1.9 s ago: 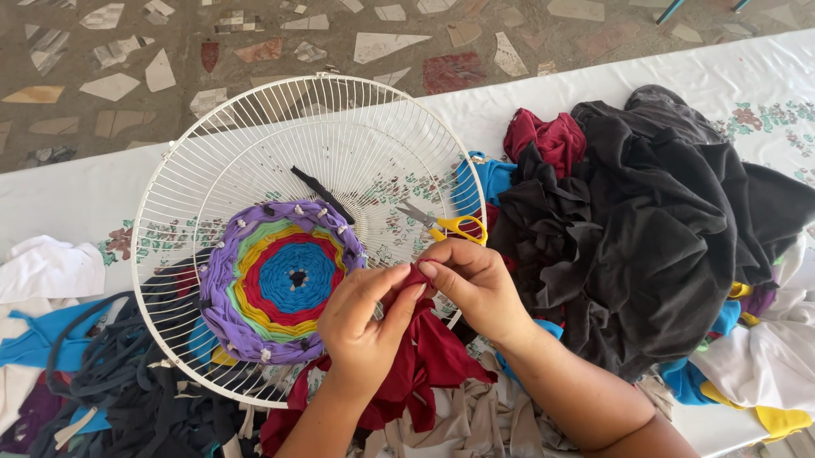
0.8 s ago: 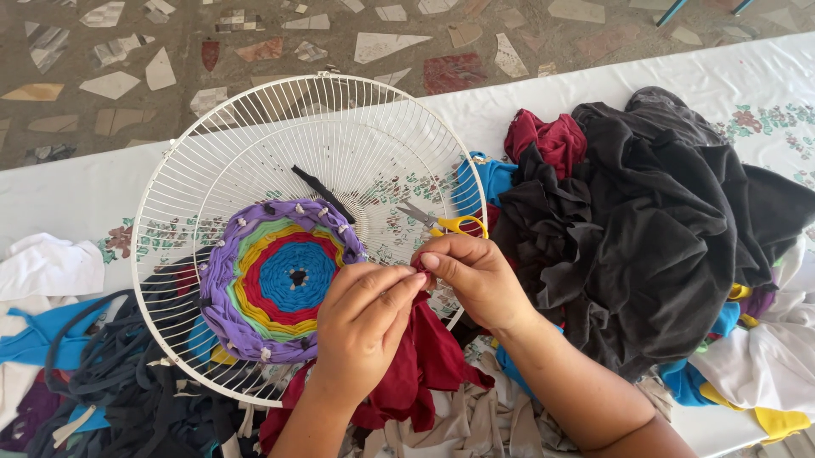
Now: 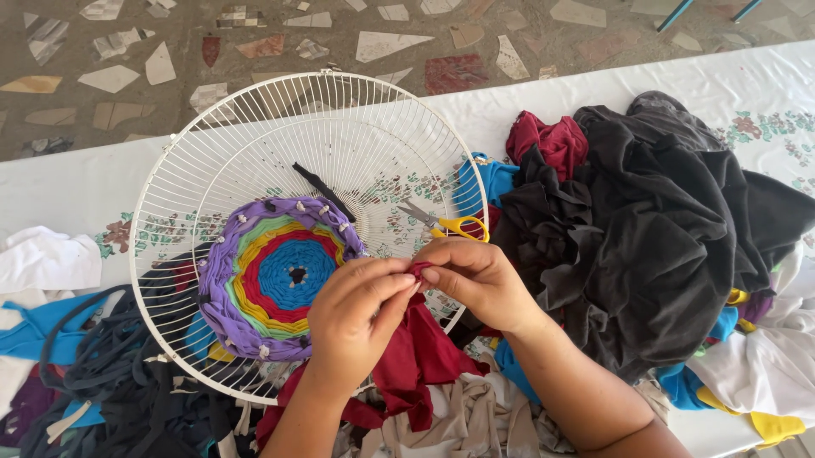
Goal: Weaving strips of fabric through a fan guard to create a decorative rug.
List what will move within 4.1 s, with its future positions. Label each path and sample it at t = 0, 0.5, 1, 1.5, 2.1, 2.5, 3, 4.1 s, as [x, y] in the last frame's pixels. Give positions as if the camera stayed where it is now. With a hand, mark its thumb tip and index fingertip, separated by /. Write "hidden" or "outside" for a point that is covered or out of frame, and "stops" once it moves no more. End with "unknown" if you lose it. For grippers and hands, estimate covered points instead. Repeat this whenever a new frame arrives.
dark red fabric strip: [413, 331] [418, 330] [413, 330] [412, 325] [409, 292] [405, 286] [421, 319] [409, 321]
left hand: [413, 285]/[406, 275] [402, 279]/[394, 270] [402, 285]/[404, 276] [403, 286]/[404, 277] [380, 275]/[377, 268] [383, 274]/[378, 266] [413, 294]/[412, 277] [394, 280]/[395, 277]
right hand: [429, 272]/[418, 269] [426, 274]/[419, 269] [431, 289]/[422, 276] [428, 285]/[418, 271] [552, 173]/[531, 170] [514, 181]/[511, 171] [429, 291]/[425, 285] [431, 288]/[427, 279]

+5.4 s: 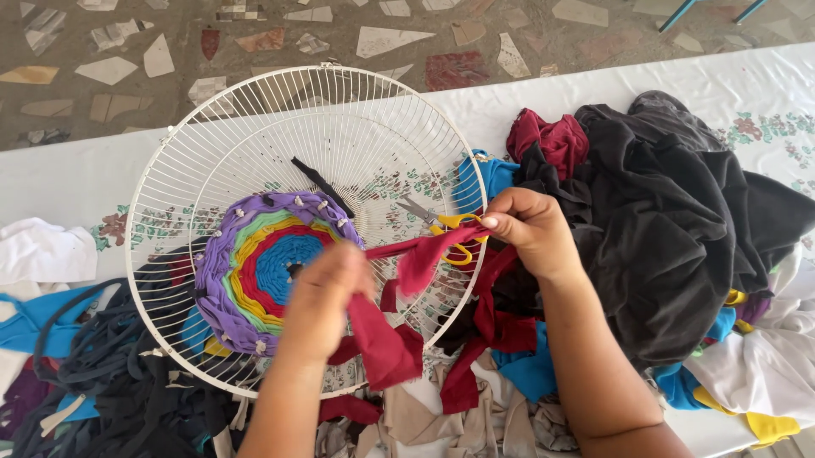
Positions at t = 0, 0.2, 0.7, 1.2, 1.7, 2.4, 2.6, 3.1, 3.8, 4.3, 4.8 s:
dark red fabric strip: [414, 254] [387, 244] [414, 257] [440, 260] [447, 259] [425, 278] [429, 280] [426, 285] [429, 278] [424, 274] [429, 265]
left hand: [349, 263]/[369, 269] [287, 233]/[312, 246] [347, 251]/[342, 263] [418, 281]/[400, 282] [406, 278]/[406, 294] [418, 288]/[409, 289] [413, 296]/[410, 304] [418, 289]/[404, 289] [407, 277]/[396, 275] [403, 291]/[398, 274] [366, 288]/[367, 272]
right hand: [490, 218]/[493, 220] [472, 240]/[472, 233] [508, 186]/[489, 195] [500, 207]/[473, 212] [561, 168]/[551, 175] [433, 277]/[432, 284] [449, 261]/[454, 280] [423, 291]/[422, 280] [429, 296]/[422, 276] [453, 274]/[454, 260] [503, 240]/[520, 226]

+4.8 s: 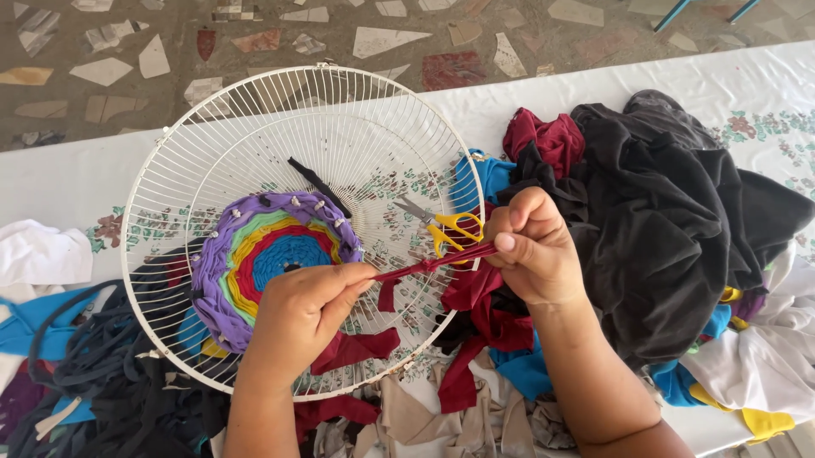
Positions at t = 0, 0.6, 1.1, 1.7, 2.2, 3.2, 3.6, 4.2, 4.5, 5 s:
dark red fabric strip: [430, 265] [438, 274] [437, 281] [402, 235] [351, 268] [354, 275] [417, 293] [410, 276] [414, 274] [465, 307]
left hand: [367, 287]/[369, 272] [416, 297]/[408, 278] [414, 293]/[417, 288] [311, 243]/[316, 258] [52, 282]/[99, 290] [111, 350]/[137, 367] [423, 318]/[405, 281] [354, 301]/[359, 285] [357, 305]/[362, 294] [443, 353]/[439, 309]
right hand: [504, 240]/[520, 226] [459, 253]/[454, 243] [429, 293]/[431, 273] [510, 230]/[499, 230] [541, 206]/[527, 212] [498, 216]/[481, 213] [452, 284]/[426, 268] [497, 231]/[489, 226] [513, 213]/[509, 203] [491, 225]/[492, 215]

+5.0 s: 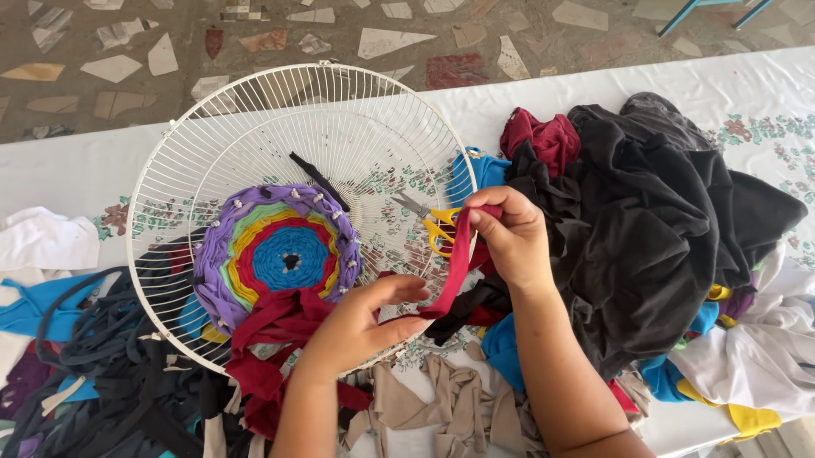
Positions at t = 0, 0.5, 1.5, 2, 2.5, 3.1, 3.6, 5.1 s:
dark red fabric strip: [446, 290] [460, 293] [449, 284] [425, 309] [403, 277] [338, 259] [333, 252] [307, 242]
yellow-handled scissors: [433, 218] [433, 218] [433, 218] [433, 218] [433, 218] [436, 223] [434, 223] [397, 281]
left hand: [424, 333]/[421, 292] [459, 309]/[430, 261] [436, 314]/[427, 305] [426, 300]/[431, 294] [411, 289]/[424, 287] [352, 286]/[328, 226] [355, 279]/[322, 232] [344, 259]/[277, 215]
right hand: [473, 212]/[474, 202] [527, 194]/[510, 189] [493, 198]/[482, 190] [416, 243]/[399, 236] [417, 242]/[408, 225] [453, 230]/[448, 211] [439, 241]/[442, 219] [420, 323]/[407, 268]

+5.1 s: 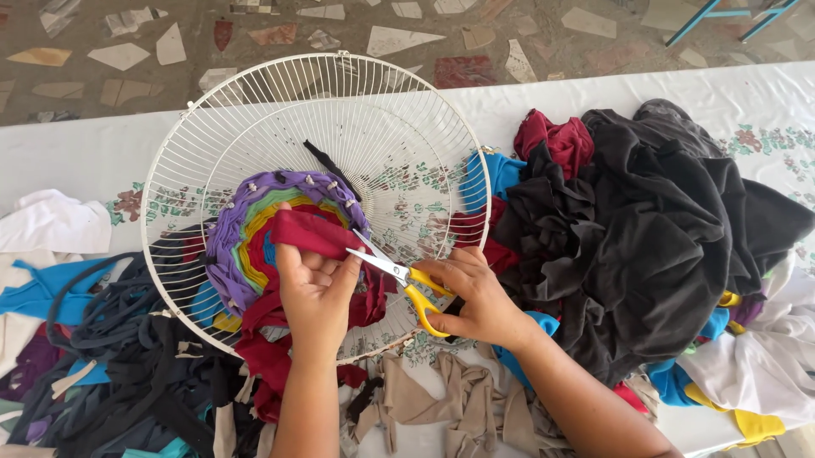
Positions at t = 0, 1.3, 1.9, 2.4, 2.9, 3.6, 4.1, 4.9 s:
dark red fabric strip: [318, 237] [312, 239] [307, 290] [349, 281] [351, 286] [391, 287] [401, 283] [396, 266]
yellow-handled scissors: [407, 279] [416, 282] [424, 285] [434, 280] [433, 281] [474, 253] [473, 256] [465, 246]
left hand: [355, 255]/[289, 209] [355, 256]/[282, 208] [362, 266]/[295, 204] [344, 259]/[352, 261] [337, 258]/[347, 246] [397, 296]/[421, 267] [404, 279]/[419, 278] [398, 269]/[411, 258]
right hand: [429, 321]/[418, 266] [430, 314]/[423, 274] [445, 312]/[431, 276] [455, 307]/[436, 279] [456, 311]/[439, 278] [441, 299]/[448, 256] [444, 289]/[456, 251] [444, 283]/[453, 243]

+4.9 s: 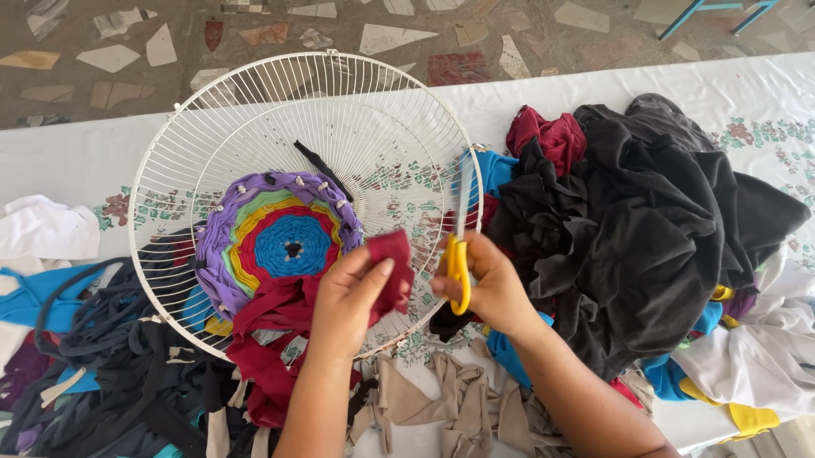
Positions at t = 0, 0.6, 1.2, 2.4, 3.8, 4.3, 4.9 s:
dark red fabric strip: [390, 265] [325, 235] [326, 237] [327, 239] [324, 244] [316, 247] [318, 248]
yellow-handled scissors: [458, 244] [399, 292] [399, 292] [401, 291] [398, 301] stops
left hand: [392, 267]/[405, 257] [338, 251]/[326, 226] [349, 257]/[330, 231] [357, 263]/[326, 227] [348, 262]/[333, 236] [336, 260]/[323, 237] [346, 265]/[330, 237]
right hand: [438, 281]/[447, 241] [399, 334]/[405, 285] [399, 335]/[404, 288] [400, 335]/[405, 288] [402, 341]/[398, 302] stops

